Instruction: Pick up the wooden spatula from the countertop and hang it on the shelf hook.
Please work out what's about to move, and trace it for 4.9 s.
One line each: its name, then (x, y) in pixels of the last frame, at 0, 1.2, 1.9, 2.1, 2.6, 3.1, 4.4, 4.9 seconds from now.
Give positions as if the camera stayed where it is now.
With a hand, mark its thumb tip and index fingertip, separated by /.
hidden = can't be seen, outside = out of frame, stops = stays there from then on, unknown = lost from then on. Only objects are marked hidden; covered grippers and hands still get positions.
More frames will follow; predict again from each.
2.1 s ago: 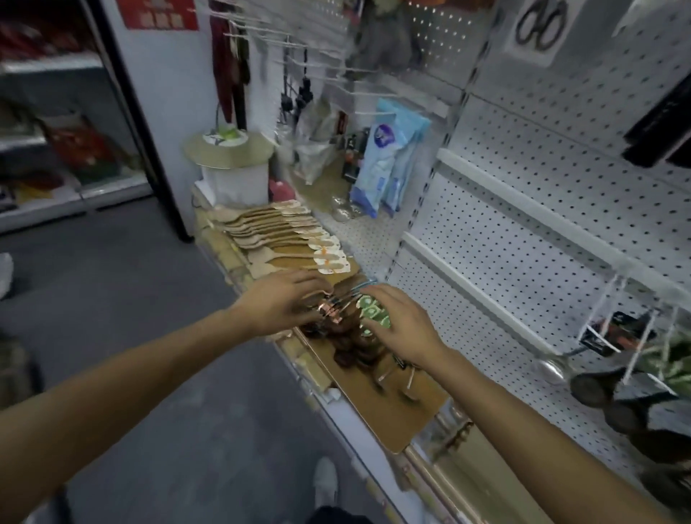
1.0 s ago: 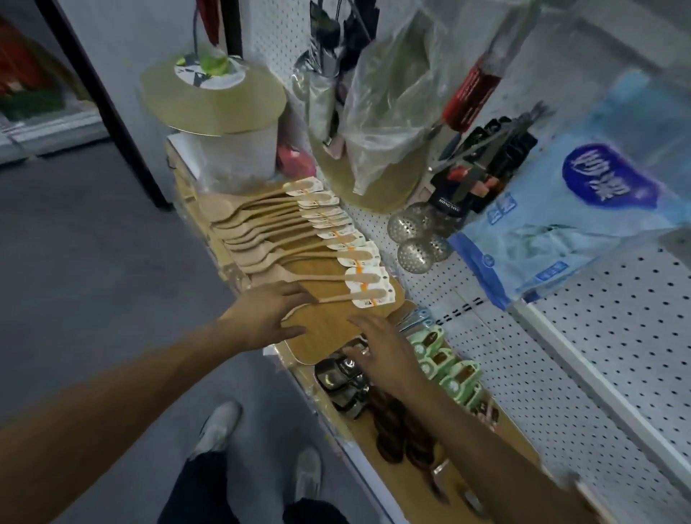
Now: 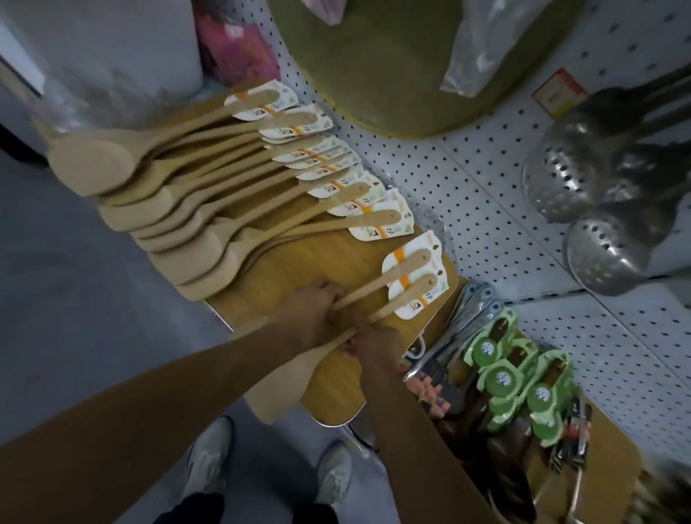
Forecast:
wooden spatula with label card: (348, 335) outside hidden hidden hidden hidden outside outside
wooden spatula with label card: (329, 309) outside hidden hidden hidden hidden hidden outside

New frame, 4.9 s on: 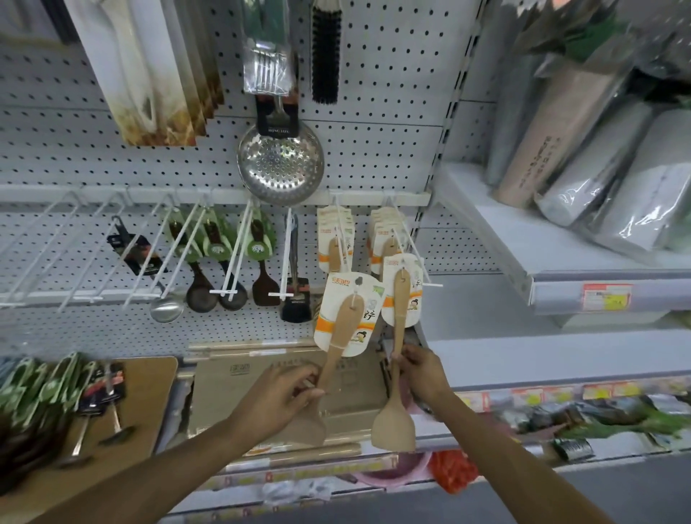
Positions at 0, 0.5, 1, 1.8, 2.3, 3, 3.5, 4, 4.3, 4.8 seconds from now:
wooden spatula with label card: (397, 357) (388, 325) (379, 293) (379, 293) (379, 293) (379, 293) (379, 293) (379, 293) hidden hidden
wooden spatula with label card: (328, 367) (324, 385) (326, 404) (336, 389) (334, 342) (332, 295) (332, 295) (332, 295) hidden hidden
left hand: (325, 388)/(324, 382) (318, 403)/(314, 395) (323, 423)/(320, 419) (333, 417)/(332, 412) (330, 359)/(326, 362) (313, 349)/(313, 326) (155, 384)/(162, 352) outside outside outside
right hand: (393, 357)/(392, 364) (389, 320)/(387, 321) (343, 404)/(335, 383) (337, 356)/(332, 353) (334, 309)/(333, 309) (329, 331)/(331, 322) (216, 366)/(201, 341) outside outside outside

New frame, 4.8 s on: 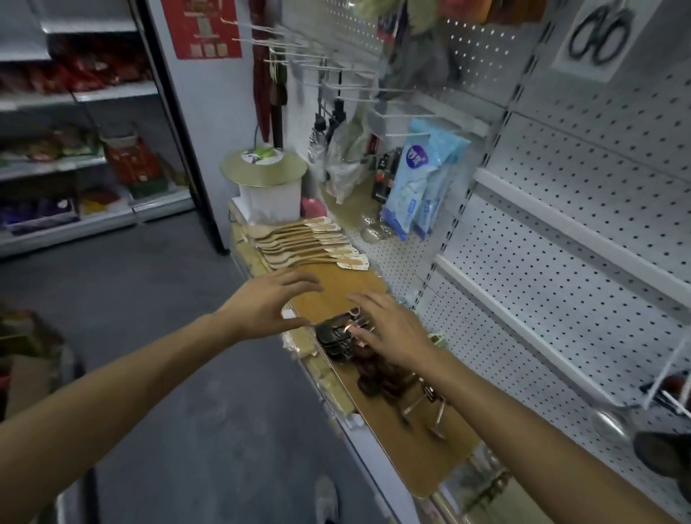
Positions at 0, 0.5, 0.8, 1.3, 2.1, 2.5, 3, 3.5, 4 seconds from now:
wooden spatula with label card: (315, 260) (315, 260) (315, 260) (315, 260) (316, 258) (323, 260) (313, 265) (297, 272) (360, 313)
wooden spatula with label card: (308, 256) (308, 256) (308, 256) (308, 256) (307, 254) (313, 256) (314, 257) (286, 266) (338, 286)
left hand: (312, 320)/(324, 285) (294, 254)/(299, 229) (274, 235)/(281, 218) (240, 207)/(249, 200) (303, 253)/(306, 251) (306, 253)/(314, 252) (305, 256)/(313, 253) (275, 267)/(282, 263) (316, 295)/(324, 284)
right hand: (349, 327)/(348, 289) (325, 259)/(323, 228) (301, 240)/(303, 213) (261, 215)/(273, 202) (312, 260)/(308, 260) (319, 258)/(317, 261) unknown

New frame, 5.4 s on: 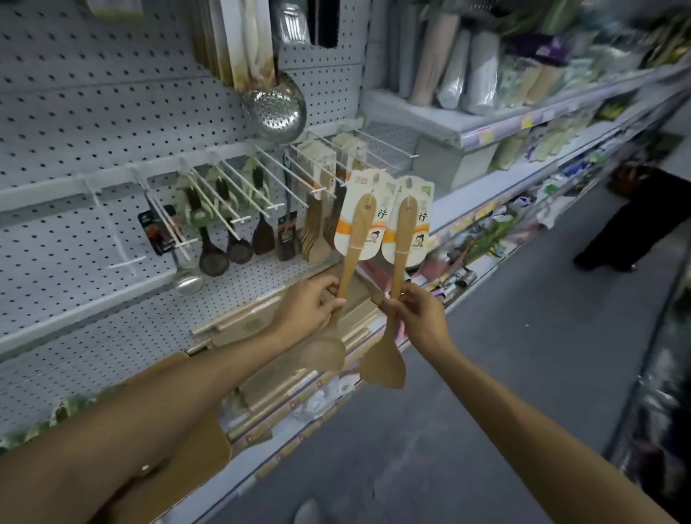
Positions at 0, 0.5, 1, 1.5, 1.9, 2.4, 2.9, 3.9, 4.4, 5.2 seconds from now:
wooden spatula with label card: (396, 290) (410, 274) (404, 252) (399, 248) (394, 246) (373, 221) (350, 205) stops
wooden spatula with label card: (344, 282) (359, 276) (352, 264) (352, 259) (355, 257) (353, 267) (352, 284) (359, 283) (338, 268) (323, 247)
left hand: (344, 302)/(342, 295) (374, 270)/(371, 271) (386, 245)/(385, 244) (391, 238)/(391, 237) (397, 231)/(389, 234) (388, 240)/(388, 240) (386, 255)/(383, 257) (388, 259)/(388, 258) (367, 253)/(364, 255) (349, 236)/(345, 236)
right hand: (389, 302)/(391, 303) (415, 257)/(414, 265) (413, 223)/(413, 237) (410, 226)/(414, 232) (404, 223)/(406, 232) (380, 201)/(379, 208) (382, 218)/(374, 210) (378, 224)/(372, 223) (354, 211)/(350, 209) (339, 201)/(339, 198)

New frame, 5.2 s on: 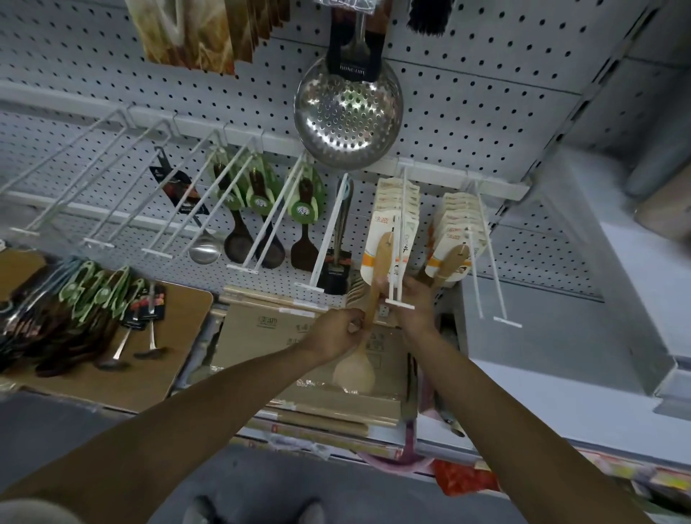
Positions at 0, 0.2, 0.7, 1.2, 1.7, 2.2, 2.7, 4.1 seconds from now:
wooden spatula with label card: (370, 310) (374, 276) stops
left hand: (365, 335)/(366, 329) (337, 328)/(339, 304) (164, 348)/(180, 321) outside outside outside outside outside
right hand: (378, 284)/(378, 281) (375, 310)/(374, 307) (233, 336)/(221, 306) outside outside outside outside outside

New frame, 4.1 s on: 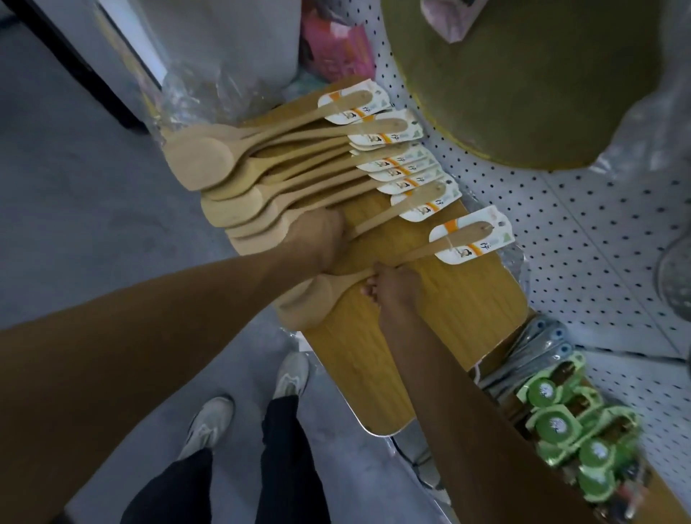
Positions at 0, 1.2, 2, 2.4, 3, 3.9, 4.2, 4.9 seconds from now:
wooden spatula with label card: (383, 267) outside hidden hidden hidden hidden hidden hidden
wooden spatula with label card: (348, 236) outside hidden hidden hidden hidden hidden hidden
left hand: (343, 237)/(338, 232) outside unknown
right hand: (374, 265)/(370, 274) outside unknown

